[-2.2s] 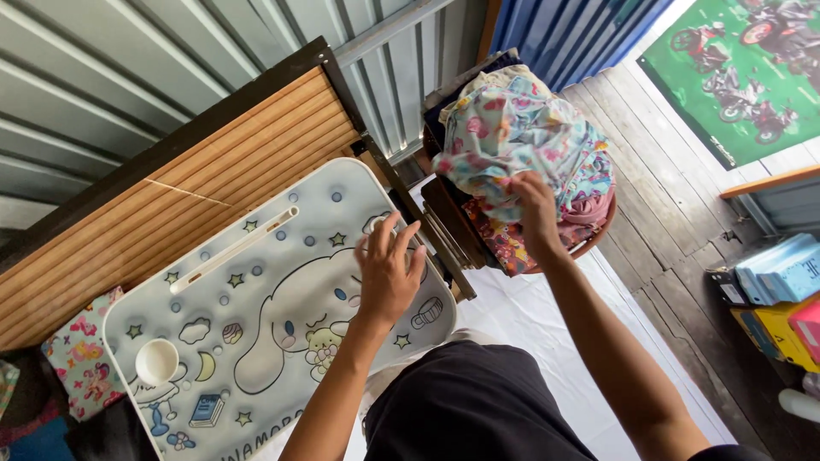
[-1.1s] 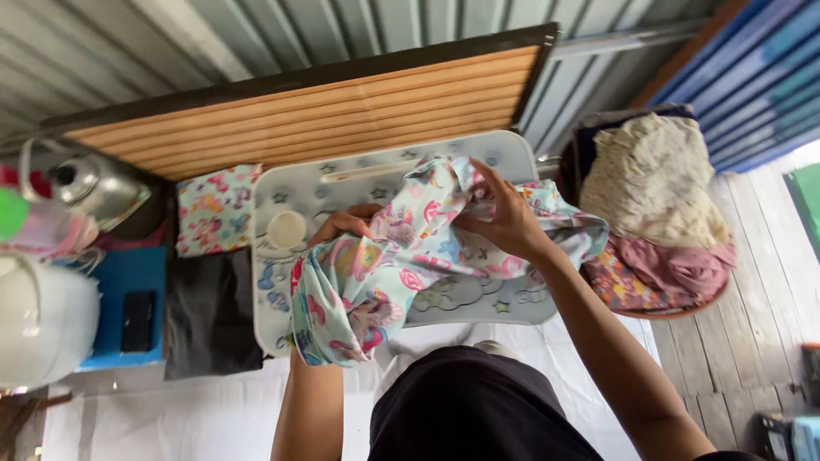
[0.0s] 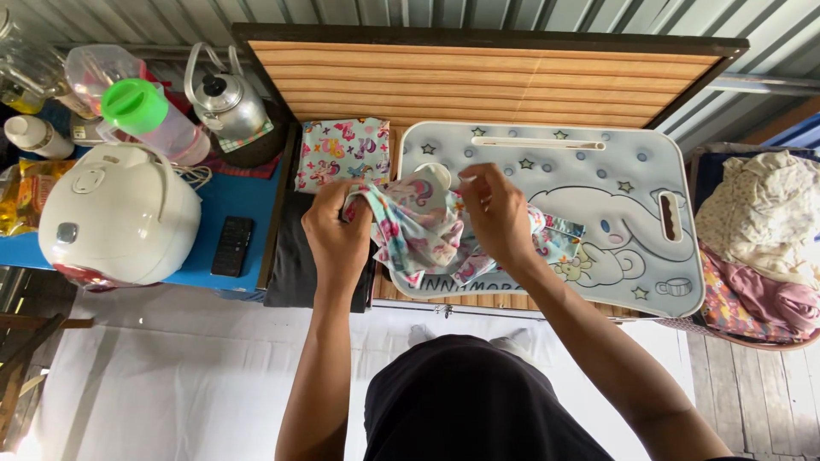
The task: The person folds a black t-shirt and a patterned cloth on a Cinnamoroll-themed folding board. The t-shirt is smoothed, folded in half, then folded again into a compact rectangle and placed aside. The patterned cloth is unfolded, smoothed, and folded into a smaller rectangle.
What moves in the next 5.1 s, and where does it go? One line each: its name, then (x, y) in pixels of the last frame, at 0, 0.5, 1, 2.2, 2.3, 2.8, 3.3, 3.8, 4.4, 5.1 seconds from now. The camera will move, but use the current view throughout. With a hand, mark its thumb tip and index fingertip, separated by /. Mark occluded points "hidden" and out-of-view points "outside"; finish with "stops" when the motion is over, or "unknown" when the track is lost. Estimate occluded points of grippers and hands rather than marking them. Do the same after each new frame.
light blue pony-print shirt: (433, 233) (416, 231) (413, 224) (500, 181) (503, 174) (478, 187) (453, 159) (426, 151) (438, 172) (433, 187)
left hand: (361, 195)/(360, 216) (344, 193)/(338, 207) (331, 179)/(325, 209) (405, 143)/(411, 148) (402, 140)/(401, 147) (428, 91)/(434, 101) (377, 154)/(364, 138) (383, 163)/(362, 123) (311, 149)/(295, 108) (364, 187)/(348, 125)
right hand: (459, 186)/(455, 178) (400, 239)/(392, 208) (422, 225)/(420, 229) (623, 108)/(615, 116) (645, 97)/(635, 106) (554, 166)/(552, 144) (507, 195)/(500, 182) (456, 182)/(455, 175) (533, 123)/(527, 108) (472, 219)/(476, 191)

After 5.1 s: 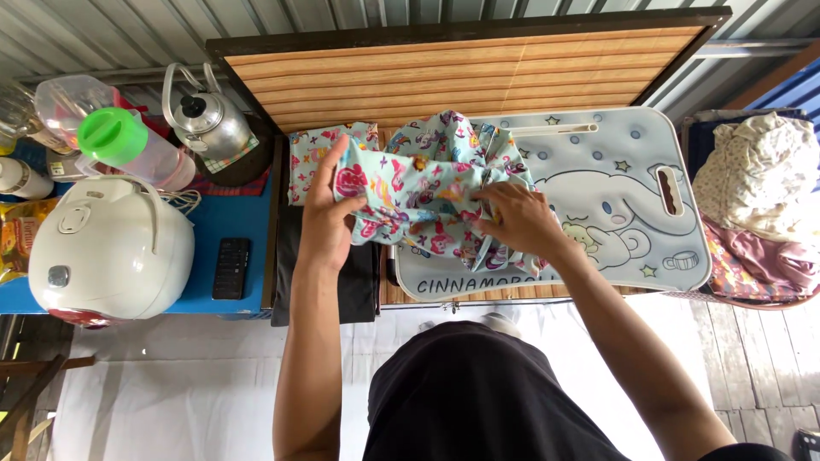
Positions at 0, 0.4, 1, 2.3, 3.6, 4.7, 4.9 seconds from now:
light blue pony-print shirt: (436, 192) (457, 177) (468, 168) (528, 154) (565, 159) (551, 212) (572, 223)
left hand: (368, 200)/(345, 138) (338, 186)/(330, 137) (438, 185)/(414, 111) (333, 105)/(345, 112) (464, 149)/(451, 129) (443, 221)/(432, 213) (445, 251)/(434, 239)
right hand: (477, 220)/(477, 191) (567, 119)/(565, 111) (464, 197)/(469, 152) (715, 114)/(716, 97) (659, 143)/(672, 111) (620, 174)/(631, 150) (674, 178)/(682, 147)

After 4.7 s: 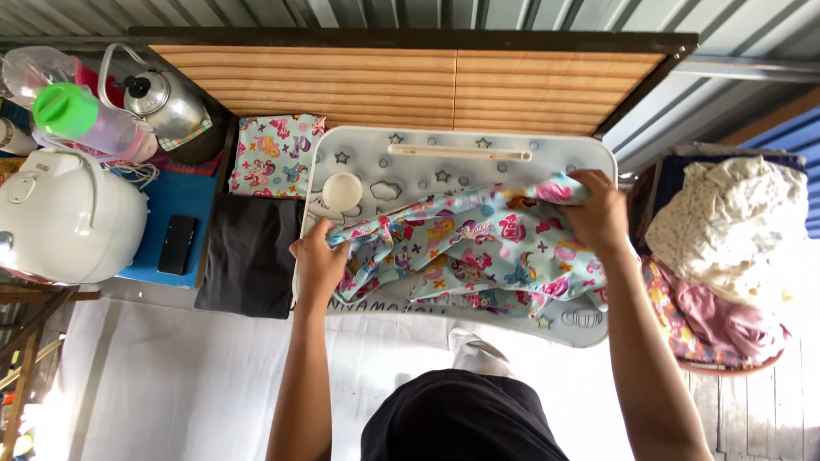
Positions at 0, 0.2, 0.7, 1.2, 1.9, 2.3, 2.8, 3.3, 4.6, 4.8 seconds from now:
light blue pony-print shirt: (468, 246) (466, 267) (425, 317) (394, 439) (422, 337) (429, 262) (439, 223) (442, 223) (446, 234) (448, 235)
left hand: (352, 243)/(339, 235) (328, 282)/(318, 269) (244, 392)/(258, 370) (183, 412)/(196, 393) (233, 272)/(239, 259) (332, 214)/(311, 186) (351, 157)/(327, 136) (357, 136)/(348, 120) (433, 207)/(423, 182) (433, 215)/(425, 185)
right hand: (557, 211)/(570, 186) (596, 228)/(606, 197) (561, 352)/(551, 318) (649, 420)/(642, 365) (657, 291)/(644, 274) (529, 238)/(562, 201) (522, 167)/(553, 132) (524, 141)/(542, 115) (615, 233)/(621, 239) (576, 242)/(586, 249)

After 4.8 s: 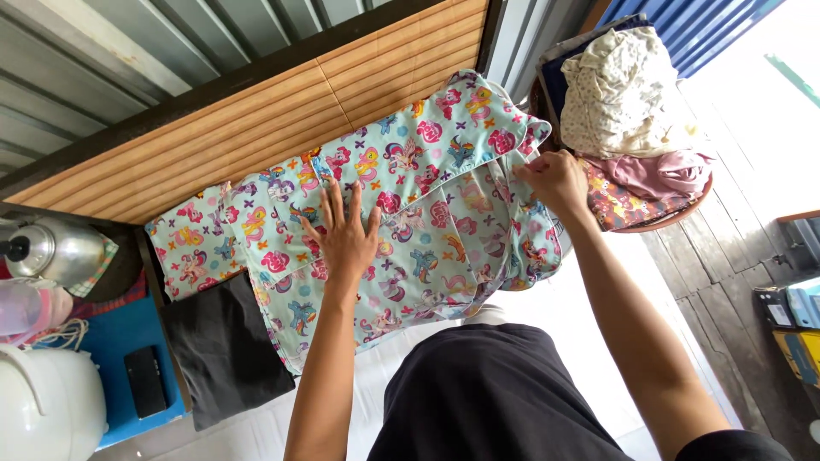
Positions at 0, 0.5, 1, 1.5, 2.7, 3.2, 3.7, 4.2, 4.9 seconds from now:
light blue pony-print shirt: (404, 220) (418, 217) (408, 213) (405, 215) (419, 213) (421, 223) (427, 272) (415, 270) (411, 244)
left hand: (378, 209)/(358, 185) (377, 211)/(358, 186) (372, 212)/(348, 188) (349, 231)/(329, 208) (345, 337)/(318, 328) (388, 364)/(382, 358) (341, 410)/(355, 398) (322, 401)/(316, 372) (290, 367)/(282, 349)
right hand: (520, 169)/(532, 171) (587, 147)/(569, 133) (513, 176)/(513, 150) (517, 175)/(527, 153) (556, 242)/(579, 232) (562, 232)/(589, 233) (613, 254)/(635, 244) (599, 221)/(607, 195) (581, 174)/(581, 159)

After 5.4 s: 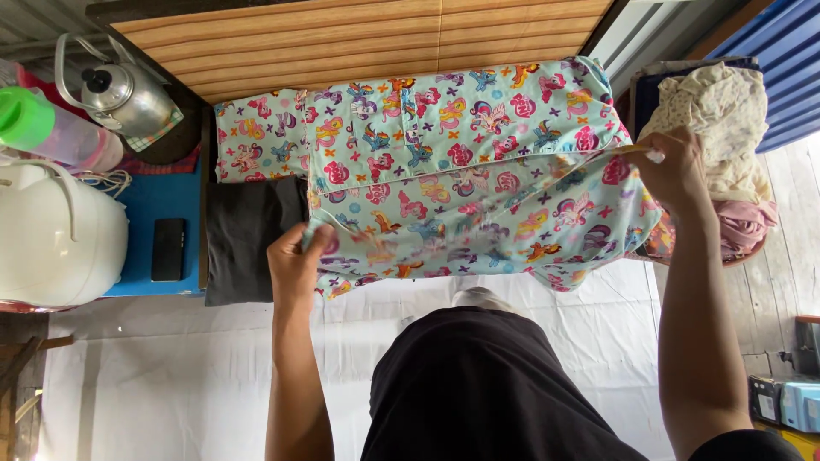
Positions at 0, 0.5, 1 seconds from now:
left hand: (328, 231)/(329, 238) (316, 202)/(315, 196) (301, 200)/(303, 200)
right hand: (635, 153)/(638, 152) (597, 139)/(597, 132) (591, 137)/(595, 136)

